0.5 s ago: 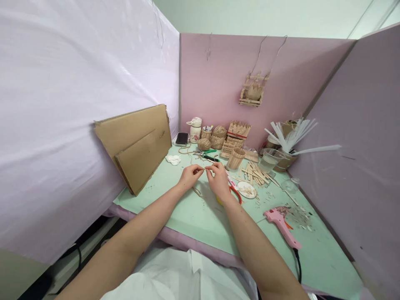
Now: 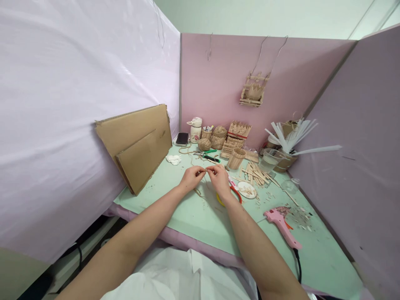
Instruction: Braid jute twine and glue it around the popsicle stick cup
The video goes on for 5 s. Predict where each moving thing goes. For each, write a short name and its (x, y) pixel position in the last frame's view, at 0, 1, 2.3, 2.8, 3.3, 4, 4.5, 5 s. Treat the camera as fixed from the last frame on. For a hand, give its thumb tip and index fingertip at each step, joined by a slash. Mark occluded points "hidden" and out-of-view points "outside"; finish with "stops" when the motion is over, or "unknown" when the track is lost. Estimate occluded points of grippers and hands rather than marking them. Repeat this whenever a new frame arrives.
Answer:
right hand: (209, 169)/(206, 169) (208, 172)/(206, 173) (216, 166)/(215, 169) (216, 163)/(215, 166) (211, 169)/(209, 171) (216, 169)/(215, 167) (209, 173)/(203, 168) (209, 168)/(209, 171)

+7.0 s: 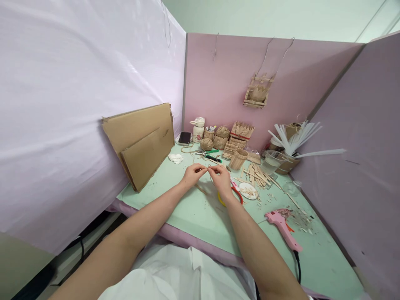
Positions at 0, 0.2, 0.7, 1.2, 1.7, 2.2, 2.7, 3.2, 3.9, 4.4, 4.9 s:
jute twine strands: (208, 168) (208, 169) (205, 170) (210, 172) (212, 176) (213, 174) (208, 169) (213, 174) (208, 168) (210, 170) (211, 171)
left hand: (208, 169)/(208, 170) (208, 169)/(207, 171) (207, 171)/(204, 172) (212, 175)/(209, 176) (215, 179)/(210, 180) (213, 174)/(213, 176) (209, 169)/(209, 170) (212, 176)/(212, 178) (209, 169)/(208, 170) (209, 172)/(210, 171) (209, 173)/(211, 173)
right hand: (210, 169)/(208, 169) (211, 169)/(209, 170) (206, 170)/(206, 171) (210, 168)/(211, 171) (221, 163)/(221, 167) (220, 161)/(220, 166) (212, 168)/(212, 171) (218, 167)/(216, 170) (214, 169)/(210, 164) (213, 167)/(211, 169) (213, 167)/(214, 168)

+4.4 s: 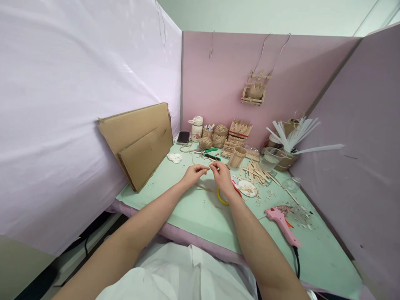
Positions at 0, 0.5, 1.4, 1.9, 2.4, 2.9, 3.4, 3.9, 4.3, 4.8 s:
left hand: (207, 170)/(209, 170) (208, 171)/(210, 172) (206, 170)/(207, 172) (203, 168)/(205, 171) (204, 168)/(204, 172) (206, 169)/(206, 172) (211, 174)/(210, 176) (212, 175)/(212, 178) (209, 169)/(211, 171) (210, 171)/(210, 175)
right hand: (212, 165)/(210, 168) (211, 166)/(212, 167) (211, 167)/(212, 166) (208, 167)/(206, 168) (207, 168)/(207, 169) (206, 167)/(207, 169) (214, 163)/(214, 167) (222, 160)/(222, 164) (216, 161)/(214, 163) (220, 164)/(218, 168)

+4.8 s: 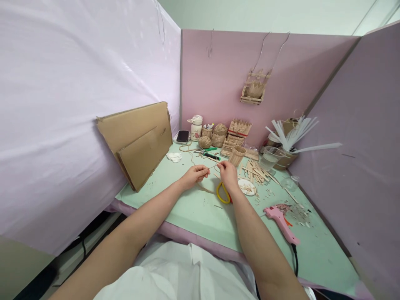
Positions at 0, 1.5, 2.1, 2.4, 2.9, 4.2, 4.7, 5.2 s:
right hand: (219, 164)/(218, 167) (210, 168)/(207, 167) (212, 165)/(210, 167) (211, 165)/(210, 167) (211, 165)/(211, 167) (210, 166)/(211, 163) (208, 167)/(209, 164) (208, 167)/(207, 166)

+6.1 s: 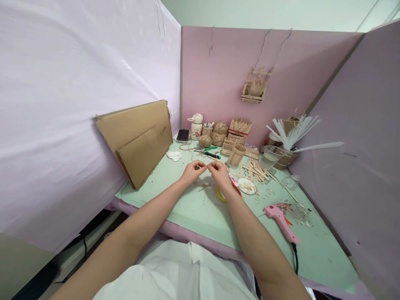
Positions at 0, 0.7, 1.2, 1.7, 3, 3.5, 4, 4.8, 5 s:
right hand: (209, 166)/(208, 167) (208, 166)/(206, 168) (208, 166)/(205, 168) (208, 166)/(206, 166) (207, 164)/(208, 166) (218, 160)/(219, 164) (218, 158)/(218, 161) (214, 163)/(213, 165) (221, 161)/(219, 163)

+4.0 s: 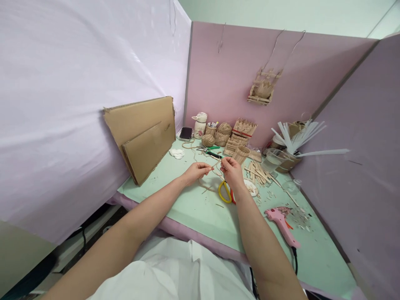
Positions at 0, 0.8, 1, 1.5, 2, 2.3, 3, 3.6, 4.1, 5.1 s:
right hand: (223, 158)/(223, 161) (218, 163)/(216, 165) (225, 161)/(222, 163) (216, 165)/(213, 159) (212, 167)/(209, 167) (212, 163)/(213, 164) (214, 164)/(213, 166) stops

